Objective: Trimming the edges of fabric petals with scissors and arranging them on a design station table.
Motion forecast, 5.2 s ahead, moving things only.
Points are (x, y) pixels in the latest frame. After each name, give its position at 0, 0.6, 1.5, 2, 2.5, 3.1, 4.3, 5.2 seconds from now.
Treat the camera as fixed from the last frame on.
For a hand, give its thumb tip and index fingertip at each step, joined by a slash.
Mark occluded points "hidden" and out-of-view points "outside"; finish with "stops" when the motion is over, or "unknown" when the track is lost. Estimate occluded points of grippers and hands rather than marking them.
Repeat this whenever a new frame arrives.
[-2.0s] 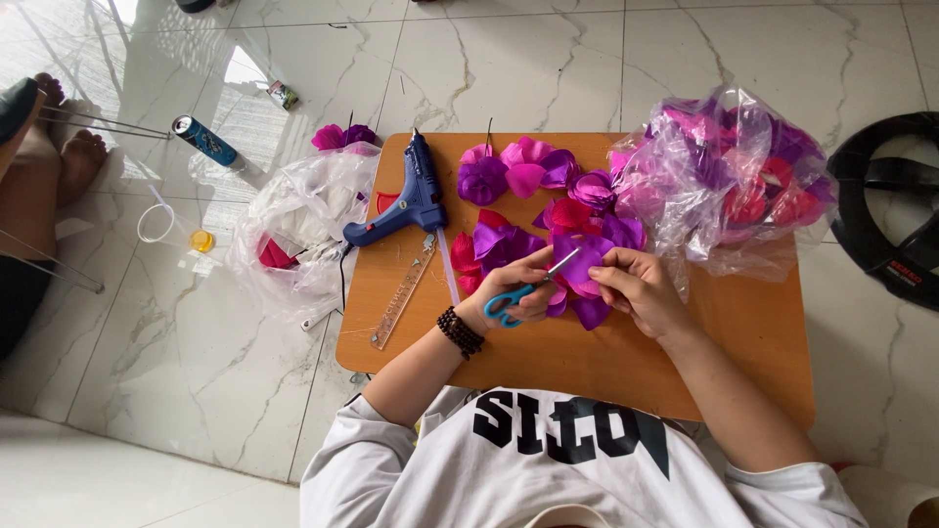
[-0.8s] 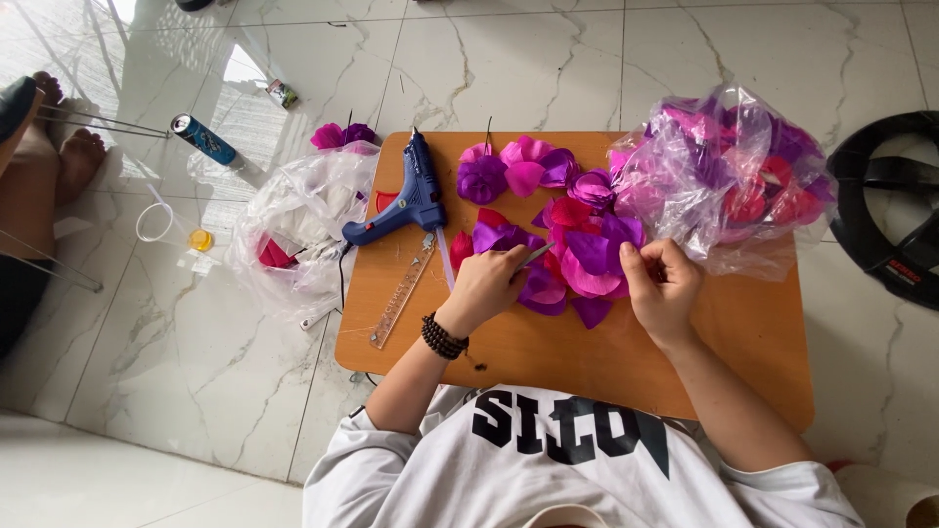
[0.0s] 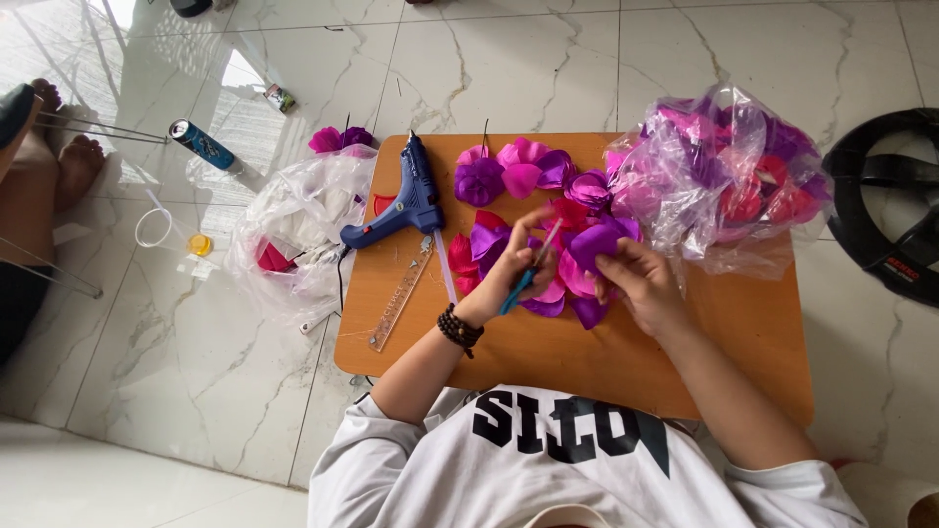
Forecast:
purple fabric petal: (594, 246) (604, 241) (589, 243) (587, 241) (577, 259) (579, 258) (585, 247) (587, 251)
left hand: (529, 248)/(553, 214) (550, 275)/(574, 222) (540, 262)/(560, 209) (538, 252)/(559, 219) (542, 268)/(573, 239) (547, 273)/(578, 243) (538, 268)/(569, 243) (528, 244)/(560, 216)
right hand: (602, 258)/(603, 261) (614, 246)/(616, 250) (602, 253)/(604, 258) (601, 255)/(603, 260) (588, 271)/(590, 275) (588, 271)/(591, 275) (615, 259)/(594, 250) (601, 258)/(603, 285)

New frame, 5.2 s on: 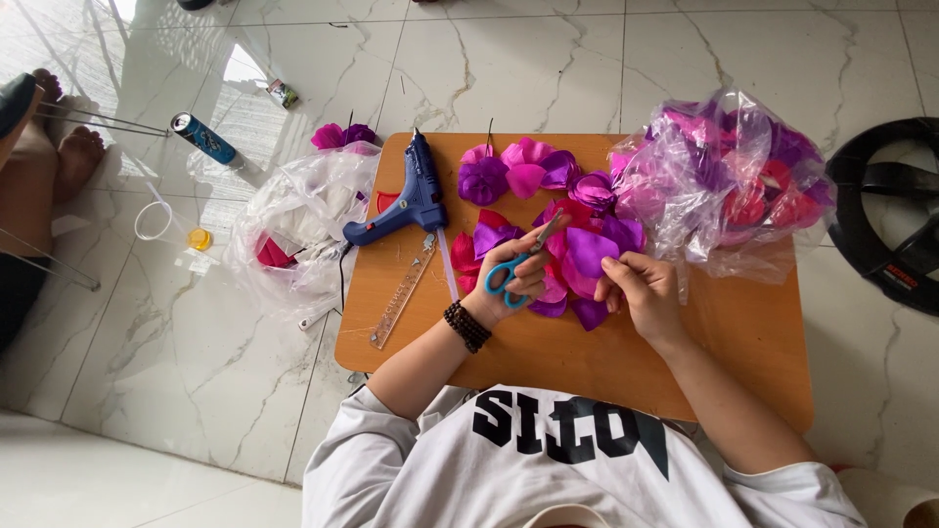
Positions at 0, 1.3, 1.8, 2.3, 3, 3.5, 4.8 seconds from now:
blue-handled scissors: (525, 260) hidden hidden hidden (528, 166) (548, 244) (563, 261)
pink fabric petal: (525, 180) (525, 180) (525, 180) (525, 180) (571, 219) (601, 244) (621, 219)
left hand: (532, 244)/(565, 217) (497, 367)/(502, 350) unknown
right hand: (605, 259)/(606, 286) (632, 251)/(636, 286) (591, 277)/(609, 305) (585, 281)/(607, 306) (589, 277)/(603, 291) (619, 250)/(614, 249) (637, 232)/(629, 231)

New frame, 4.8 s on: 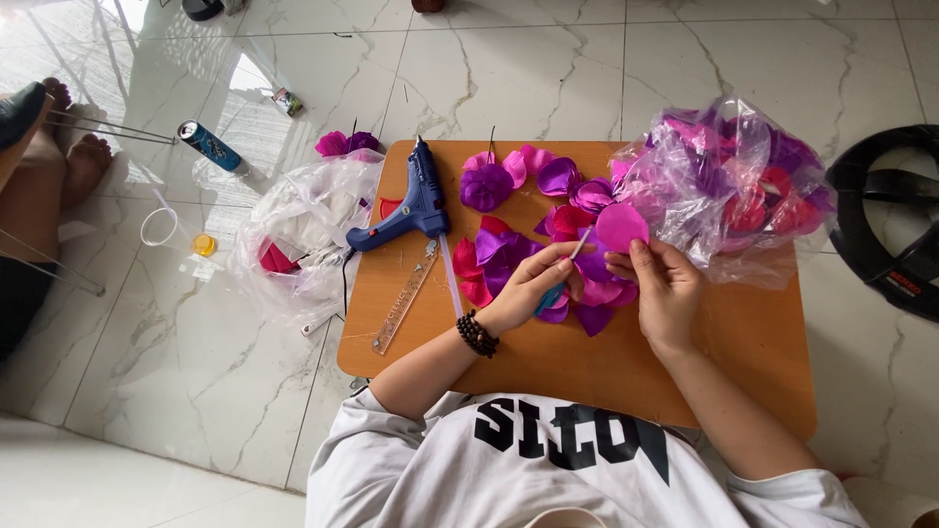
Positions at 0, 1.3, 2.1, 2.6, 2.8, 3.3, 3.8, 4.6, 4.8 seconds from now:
blue-handled scissors: (563, 270) (532, 262) (529, 268) (541, 303) (547, 295) (547, 298) (526, 269) (541, 294) (529, 270)
pink fabric petal: (621, 229) (593, 251) (611, 238) (603, 298) (601, 273) (590, 253) (595, 253) (584, 263) (589, 256)
left hand: (566, 266)/(586, 242) (542, 248)/(566, 213) (536, 247)/(568, 214) (552, 292)/(589, 278) (558, 283)/(583, 269) (562, 282)/(591, 252) (538, 252)/(569, 218) (557, 276)/(585, 259) (541, 248)/(571, 226)
right hand: (636, 241)/(629, 240) (616, 256)/(608, 263) (616, 255)/(611, 250) (625, 272)/(602, 274) (641, 257)/(635, 223) (608, 266)/(609, 270) stops

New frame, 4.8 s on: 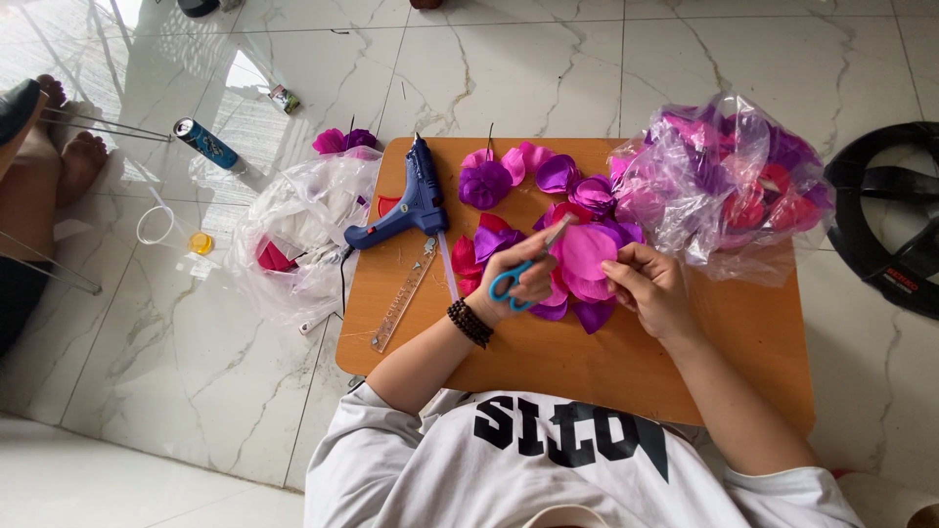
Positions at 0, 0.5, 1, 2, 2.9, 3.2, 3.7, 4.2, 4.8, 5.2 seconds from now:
blue-handled scissors: (528, 267) (539, 207) (585, 195) (539, 264) (532, 266) (554, 286) (526, 270) (546, 301) (538, 282) (553, 291)
pink fabric petal: (588, 252) (605, 244) (605, 244) hidden hidden hidden hidden hidden hidden hidden
pink fabric petal: hidden hidden hidden (606, 235) (601, 244) (599, 249) (602, 257) (603, 282) (600, 240) (583, 249)
left hand: (540, 245)/(571, 222) (545, 216)/(548, 198) (582, 201)/(584, 193) (561, 255)/(574, 201) (546, 244)/(573, 205) (567, 268)/(596, 233) (543, 246)/(580, 238) (563, 284)/(603, 264) (553, 262)/(585, 220) (569, 272)/(598, 253)
right hand: (606, 261)/(611, 268) (616, 250)/(626, 270) (611, 258)/(624, 288) (630, 255)/(616, 240) (611, 256)/(616, 248) (605, 262)/(619, 236) (606, 258)/(612, 243) (609, 270)/(606, 259) (602, 259)/(600, 251) (592, 266)/(589, 275)

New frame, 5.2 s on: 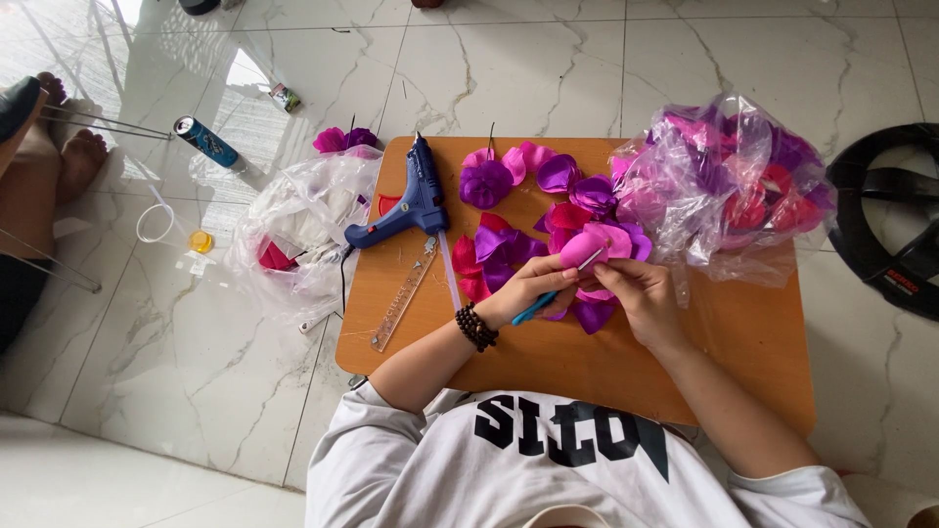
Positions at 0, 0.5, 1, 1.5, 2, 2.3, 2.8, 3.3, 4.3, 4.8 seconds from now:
blue-handled scissors: (553, 292) (546, 290) (533, 276) (543, 274) (547, 289) (542, 276) (480, 237) (486, 244) (538, 278) (546, 278)
pink fabric petal: (584, 249) (600, 239) (602, 240) (598, 249) (595, 245) (598, 245) (609, 243) stops
left hand: (570, 272)/(599, 254) (563, 270)/(589, 232) (549, 254)/(576, 216) (558, 255)/(583, 229) (566, 270)/(592, 238) (555, 254)/(577, 225) (494, 244)/(484, 233) (487, 257)/(481, 247) (570, 271)/(585, 268) (569, 261)/(601, 231)
right hand: (593, 267)/(590, 275) (611, 255)/(604, 256) (612, 254)/(604, 256) (601, 262)/(595, 269) (605, 256)/(599, 262) (611, 254)/(606, 262) (618, 244)/(637, 250) (608, 256)/(608, 254) (589, 286)/(583, 275) (593, 275)/(601, 264)

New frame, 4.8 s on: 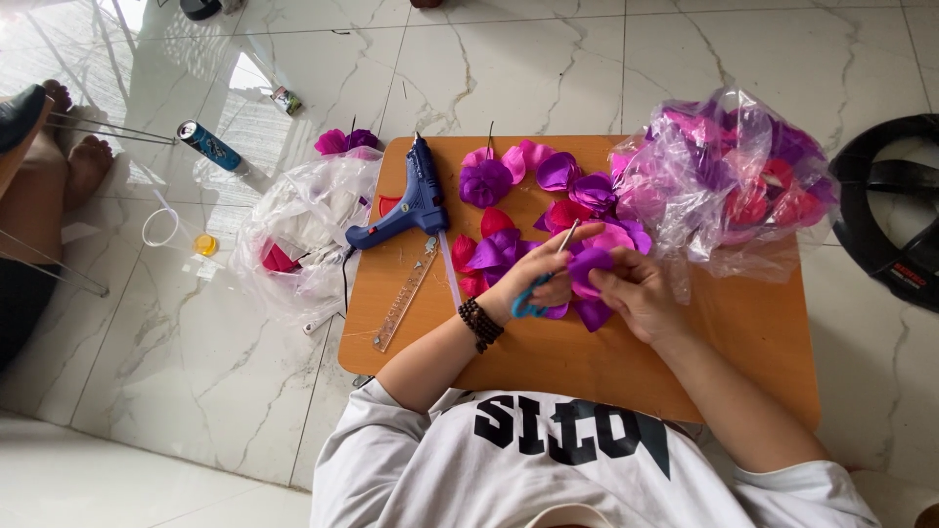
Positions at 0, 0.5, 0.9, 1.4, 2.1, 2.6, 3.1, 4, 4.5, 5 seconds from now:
blue-handled scissors: (544, 276) (543, 287) (539, 284) (549, 290) (549, 284) (529, 268) (521, 258) (545, 284) (535, 272) (492, 239)
purple fabric petal: (590, 268) (591, 251) (595, 251) (582, 256) (582, 248) (588, 248) (589, 245) (588, 247) (588, 251) (607, 249)
left hand: (567, 259)/(599, 229) (561, 268)/(595, 245) (558, 255)/(583, 228) (567, 272)/(597, 256) (564, 266)/(593, 251) (546, 248)/(574, 215) (534, 233)/(562, 210) (561, 259)/(583, 251) (551, 247)/(577, 226) (495, 207)/(510, 177)
right hand: (593, 273)/(600, 262) (593, 267)/(596, 260) (601, 262)/(604, 275) (585, 267)/(588, 279) (594, 261)/(591, 275) (600, 259)/(596, 270) (599, 261)/(594, 272) (607, 262)/(597, 259) (604, 258)/(603, 270) (628, 236)/(639, 262)

